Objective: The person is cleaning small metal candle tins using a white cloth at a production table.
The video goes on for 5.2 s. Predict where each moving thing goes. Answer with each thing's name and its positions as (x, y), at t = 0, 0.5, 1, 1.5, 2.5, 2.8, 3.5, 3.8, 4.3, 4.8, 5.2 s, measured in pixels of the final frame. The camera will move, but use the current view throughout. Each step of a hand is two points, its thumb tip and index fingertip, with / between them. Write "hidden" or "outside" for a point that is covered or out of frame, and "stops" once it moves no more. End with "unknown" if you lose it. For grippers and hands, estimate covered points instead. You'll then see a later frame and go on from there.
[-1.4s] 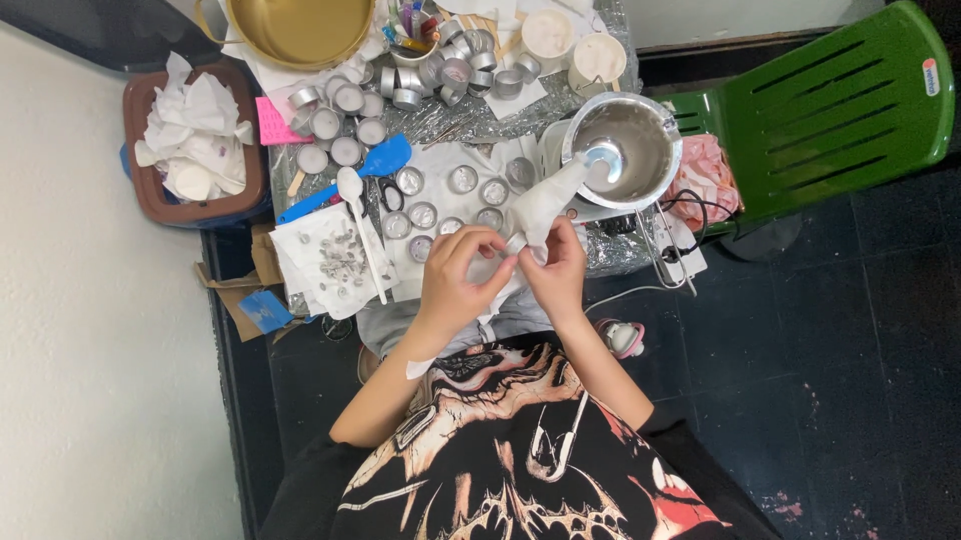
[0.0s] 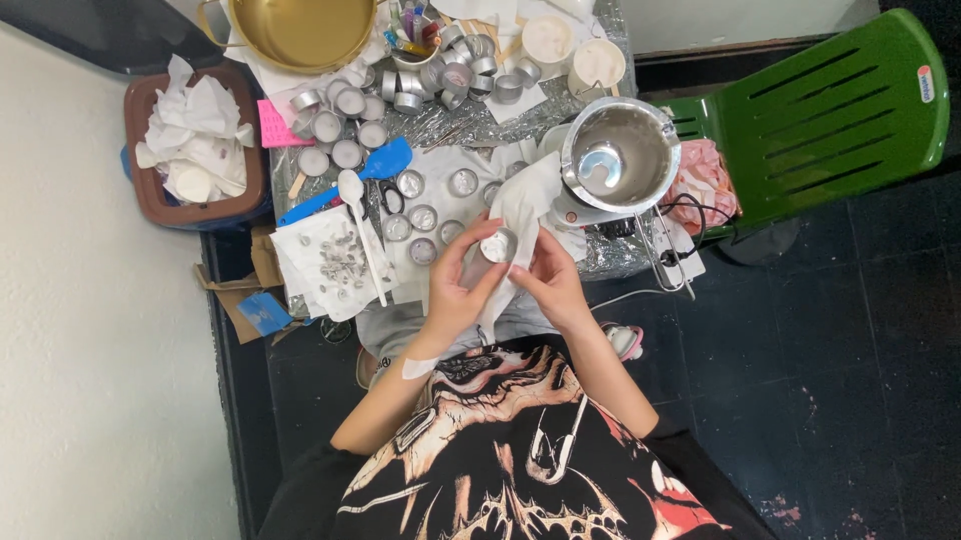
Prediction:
white cloth: (522, 218) (511, 232) (519, 222) (520, 251) (527, 228) (505, 228) (520, 226) (523, 227) (528, 237) (524, 243) (530, 261)
small metal candle tin: (497, 246) (502, 252) (461, 219) (436, 187) (445, 202) stops
small metal candle tin: (451, 233) (451, 233) (451, 233) (451, 233) (451, 233) (475, 248) (494, 254) (497, 264) (502, 264) (507, 271) (518, 285)
left hand: (504, 266)/(496, 231) (510, 275)/(485, 259) (475, 238)/(454, 227) (440, 203)/(431, 169) (454, 223)/(453, 216) (475, 238)/(470, 225) (501, 277)/(486, 228) (500, 278)/(492, 245) (507, 283)/(499, 245) (507, 294)/(509, 250) (515, 310)/(524, 276)
right hand: (511, 271)/(520, 221) (518, 271)/(510, 241) (525, 260)/(524, 236) (543, 286)/(545, 268) (545, 252)/(541, 225) (519, 257)/(515, 223) (523, 269)/(526, 227) (531, 269)/(531, 229) (538, 264)/(526, 239) (538, 250)/(502, 257) (529, 261)/(508, 274)

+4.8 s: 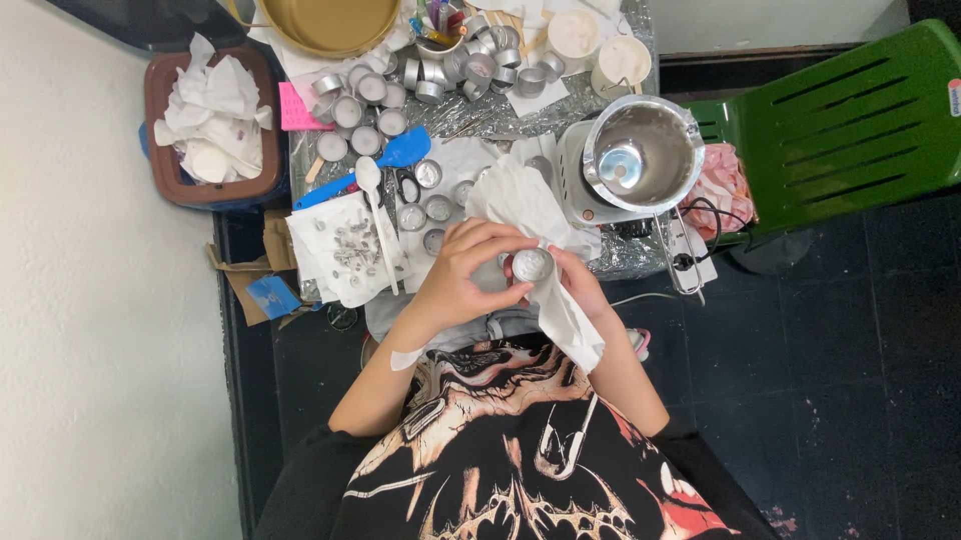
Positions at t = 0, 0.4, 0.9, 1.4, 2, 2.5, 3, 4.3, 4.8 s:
white cloth: (541, 240) (544, 258) (543, 265) (521, 281) (526, 281) (536, 251) (548, 242) (511, 269) (521, 251)
small metal candle tin: (529, 266) (537, 280) (530, 265) (513, 265) (518, 272) (456, 228) (474, 230) stops
small metal candle tin: (462, 258) (462, 258) (462, 258) (462, 258) (462, 258) (462, 258) (462, 258) (488, 270) (470, 255)
left hand: (525, 289)/(530, 245) (531, 306)/(542, 272) (534, 288)/(526, 252) (512, 288)/(508, 251) (521, 300)/(517, 258) (470, 245)/(458, 212) (481, 257)/(466, 231) (490, 292)/(479, 279) (463, 272)/(464, 256)
right hand: (555, 247)/(518, 253) (543, 258)/(521, 271) (536, 265)/(520, 264) (532, 251)/(516, 272) (534, 246)/(510, 260) (560, 243)/(551, 229) (569, 240)/(564, 219) (512, 270)/(505, 262) (547, 248)/(535, 226)

